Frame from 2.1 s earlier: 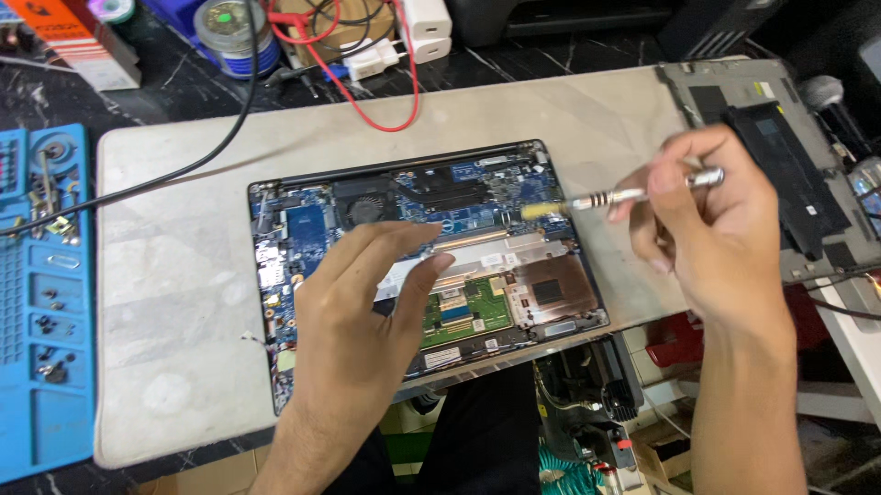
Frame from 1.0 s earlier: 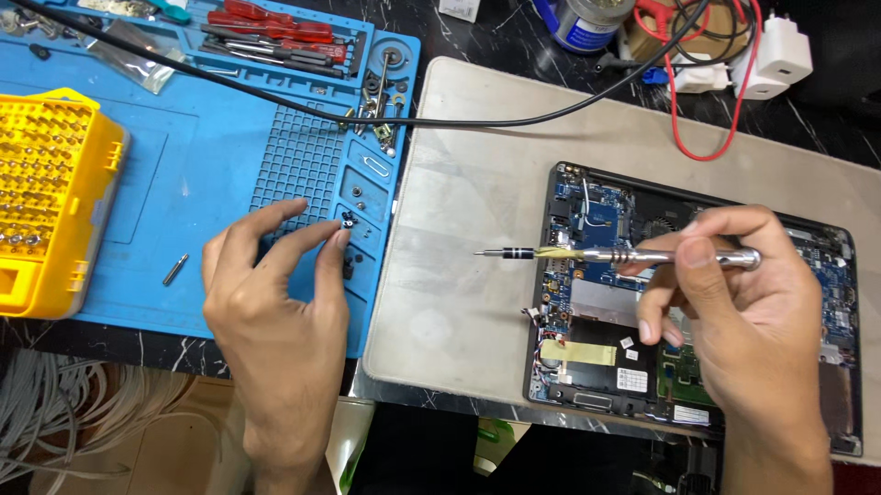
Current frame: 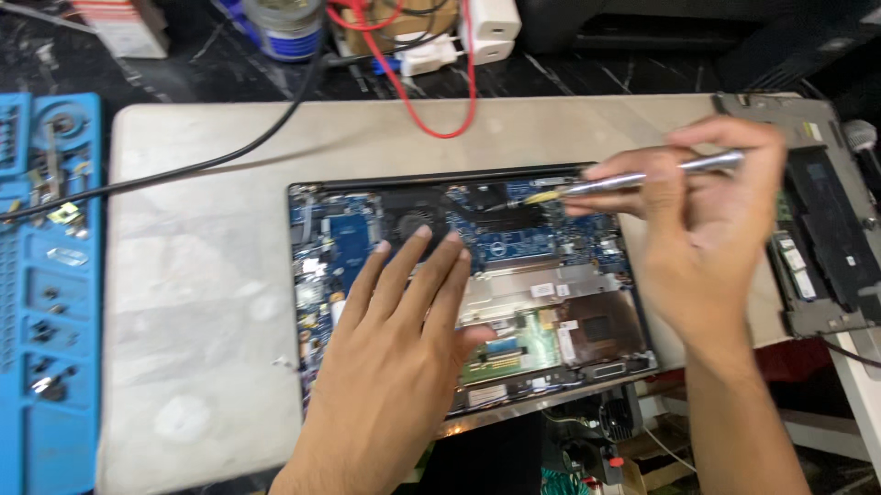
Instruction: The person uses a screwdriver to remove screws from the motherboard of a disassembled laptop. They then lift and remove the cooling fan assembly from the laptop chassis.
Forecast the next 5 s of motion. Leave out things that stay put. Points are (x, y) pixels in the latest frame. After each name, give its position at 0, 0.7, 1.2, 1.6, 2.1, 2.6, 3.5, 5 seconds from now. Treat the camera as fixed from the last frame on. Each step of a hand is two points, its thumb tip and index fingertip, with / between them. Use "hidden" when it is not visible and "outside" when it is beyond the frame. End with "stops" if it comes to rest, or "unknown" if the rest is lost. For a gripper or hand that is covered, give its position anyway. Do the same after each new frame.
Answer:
silver precision screwdriver: (613, 183) (597, 174) (589, 176) (519, 150) (532, 133) (527, 143) (530, 148) (576, 171)
left hand: (484, 336)/(463, 257) (503, 298)/(468, 221) (502, 295)/(470, 221) (498, 290)/(468, 223) (493, 290)/(467, 222) (493, 290)/(467, 222) (493, 289)/(469, 221) (471, 307)/(455, 245)
right hand: (650, 154)/(678, 139) (629, 152)/(649, 142) (604, 156)/(628, 139) (495, 93)/(519, 94) (527, 71)/(507, 87) (532, 115)/(496, 102) (548, 129)/(499, 104) (594, 158)/(604, 135)

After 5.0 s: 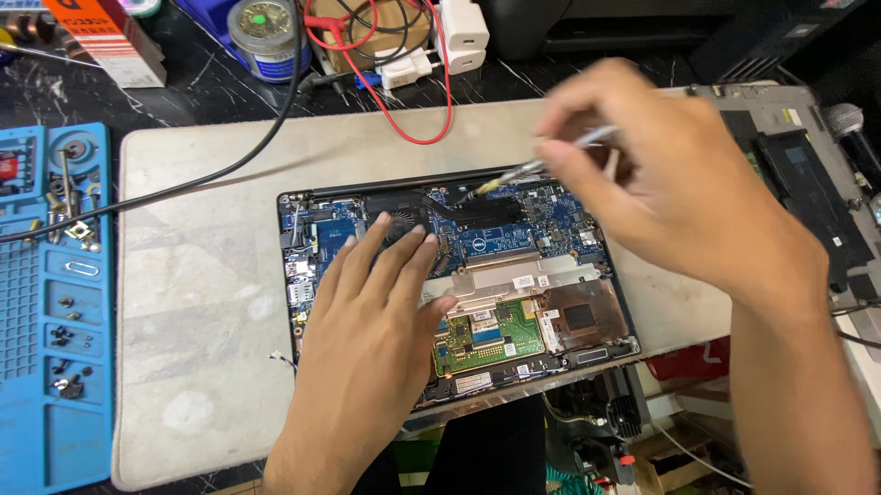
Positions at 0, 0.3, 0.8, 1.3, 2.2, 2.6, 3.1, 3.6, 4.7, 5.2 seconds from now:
silver precision screwdriver: (534, 166) (587, 248) (368, 306) (335, 265) (537, 213) (518, 208) (517, 209) (518, 206) (559, 203) (571, 198)
cooling fan and heatsink assembly: (420, 213) (420, 213) (420, 213) (420, 213) (420, 213) (422, 213) (421, 214) (427, 209) (446, 271) (443, 242)
tiny screw: hidden hidden (168, 382) (26, 336) hidden hidden hidden hidden hidden hidden
left hand: (449, 299)/(433, 242) (394, 328)/(383, 306) (147, 389)/(153, 387) (16, 349)/(19, 334) (441, 276)/(418, 192) (417, 255)/(399, 177) (419, 255)/(400, 178) (414, 249)/(414, 176) (416, 194)/(450, 222) (426, 267)/(435, 204)
right hand: (549, 153)/(556, 132) (639, 216)/(652, 215) (406, 275)/(431, 263) (361, 239)/(394, 228) (496, 230)/(491, 210) (478, 228)/(475, 211) (478, 222)/(478, 199) (479, 221)/(483, 192) (520, 198)/(521, 231) (536, 194)/(527, 228)

